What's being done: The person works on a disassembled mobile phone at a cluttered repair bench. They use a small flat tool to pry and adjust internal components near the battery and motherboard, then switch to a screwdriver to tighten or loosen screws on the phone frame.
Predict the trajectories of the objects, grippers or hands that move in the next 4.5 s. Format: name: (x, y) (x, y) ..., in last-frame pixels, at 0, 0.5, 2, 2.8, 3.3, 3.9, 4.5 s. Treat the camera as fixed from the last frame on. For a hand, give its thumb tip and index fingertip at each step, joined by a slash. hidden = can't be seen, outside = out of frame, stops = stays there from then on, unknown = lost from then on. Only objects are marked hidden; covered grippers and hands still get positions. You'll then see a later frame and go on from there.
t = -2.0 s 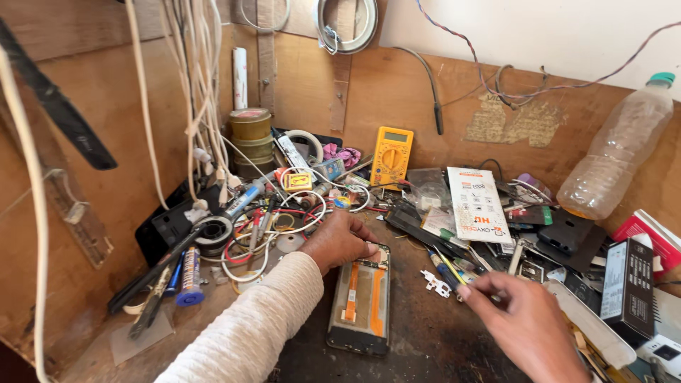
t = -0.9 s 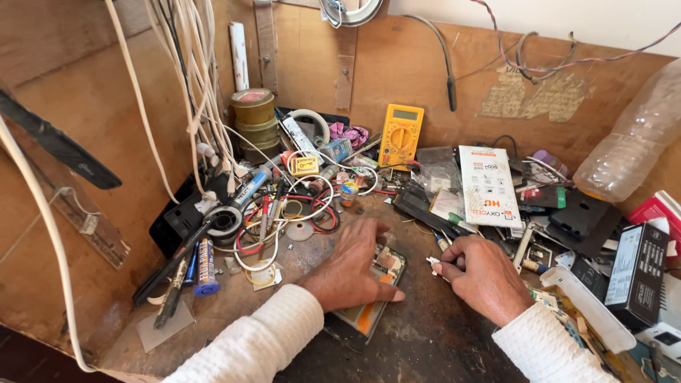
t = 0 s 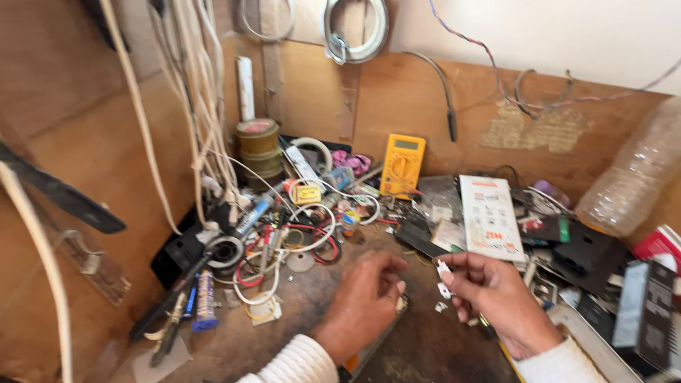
disassembled mobile phone: (375, 338) (375, 338) (371, 313) (372, 311) stops
larger silver metal shield plate: (444, 279) (418, 284) (384, 285) (381, 285) (371, 284) (380, 283) (378, 279)
left hand: (400, 288)/(399, 272) (408, 276)/(413, 287) (386, 324)/(359, 273) (390, 331)/(359, 277) (388, 328)/(359, 270) (388, 328)/(363, 272) (384, 324)/(370, 273)
right hand: (442, 276)/(439, 271) (426, 286)/(427, 276) (394, 294)/(399, 284) (392, 294)/(397, 273) (382, 303)/(379, 277) (393, 297)/(388, 264) (393, 309)/(394, 273)

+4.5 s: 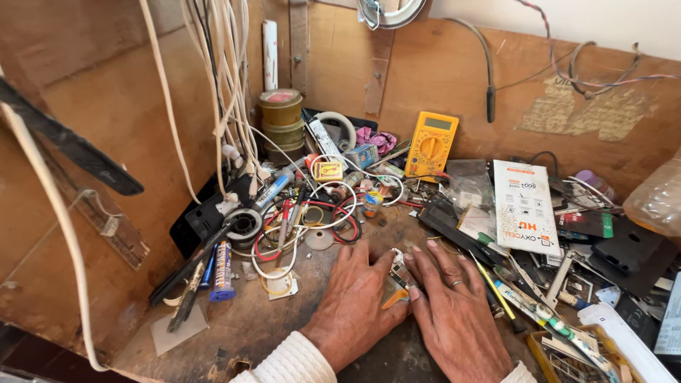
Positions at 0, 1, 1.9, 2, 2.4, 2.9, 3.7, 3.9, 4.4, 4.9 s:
tiny silver metal bracket: hidden (461, 299) (447, 280) (433, 277) (426, 272) (428, 273) (426, 269) (428, 271) (427, 269) (427, 275)
right hand: (412, 290)/(416, 253) (485, 298)/(489, 295) (454, 284)/(462, 281) (439, 280)/(442, 270) (429, 274)/(423, 268) (433, 272)/(430, 263) (433, 271)/(430, 269) (436, 271)/(436, 271) (435, 270)/(429, 266) (438, 277)/(435, 273)

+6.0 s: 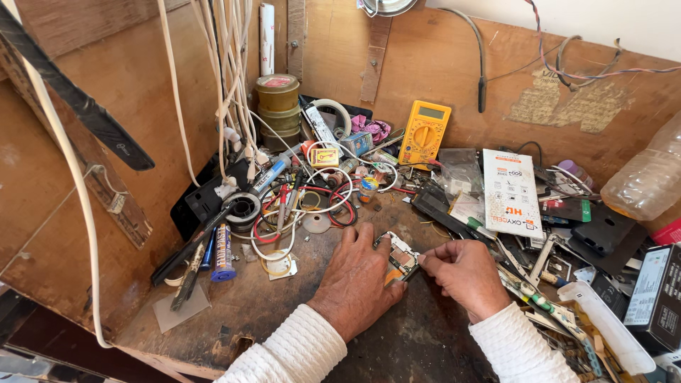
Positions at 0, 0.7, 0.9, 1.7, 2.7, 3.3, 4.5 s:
right hand: (423, 259)/(426, 264) (434, 256)/(428, 243) (429, 255)/(425, 247) (422, 255)/(425, 260) (423, 257)/(428, 264) (424, 250)/(430, 263) (429, 245)/(431, 254)

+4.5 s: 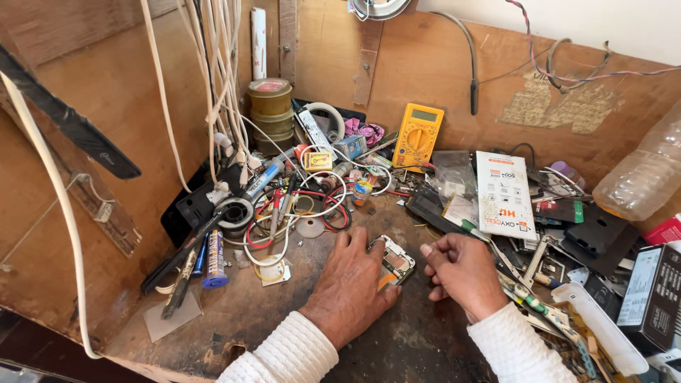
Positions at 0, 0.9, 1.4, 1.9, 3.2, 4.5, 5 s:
left hand: (396, 291)/(378, 246) (393, 287)/(379, 251) (393, 284)/(385, 243) (394, 285)/(387, 245) (393, 288)/(387, 251) (392, 288)/(391, 255) (393, 286)/(391, 255)
right hand: (424, 248)/(426, 256) (402, 280)/(404, 249) (432, 269)/(424, 236) (432, 278)/(417, 245) (410, 272)/(416, 241) (448, 264)/(452, 257) (439, 289)/(458, 286)

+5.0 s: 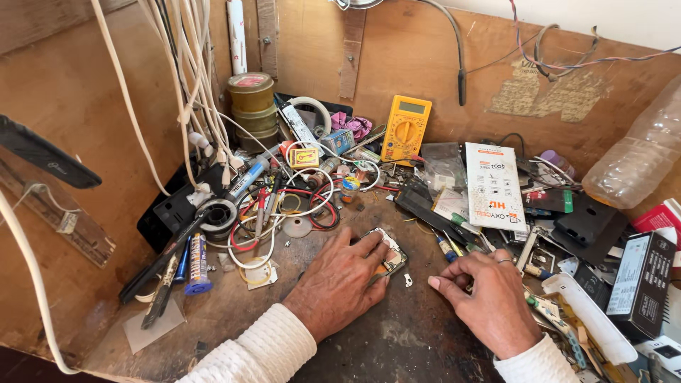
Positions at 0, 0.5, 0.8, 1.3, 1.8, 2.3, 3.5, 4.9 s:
right hand: (430, 283)/(449, 279) (439, 271)/(449, 267) (429, 267)/(434, 257) (427, 264)/(432, 258) (404, 238)/(411, 235) (398, 244)/(404, 240) (398, 229)/(400, 227) (420, 250)/(426, 247)

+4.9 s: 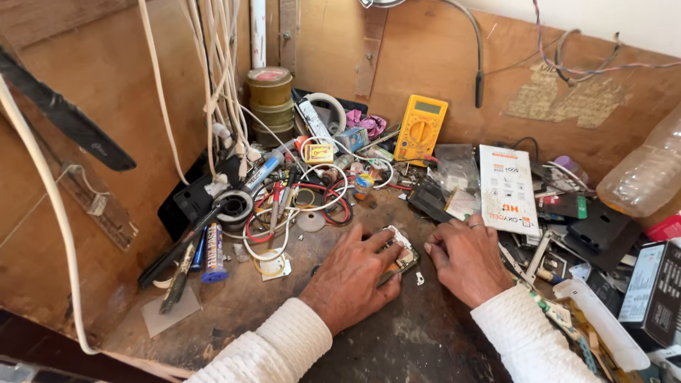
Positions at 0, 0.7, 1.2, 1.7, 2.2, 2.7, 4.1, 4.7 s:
right hand: (430, 249)/(436, 247) (427, 252)/(435, 248) (423, 240)/(428, 239) (403, 230)/(408, 228) (408, 228)/(409, 226) (402, 230)/(408, 231) (399, 229)/(402, 225) (407, 229)/(411, 230)

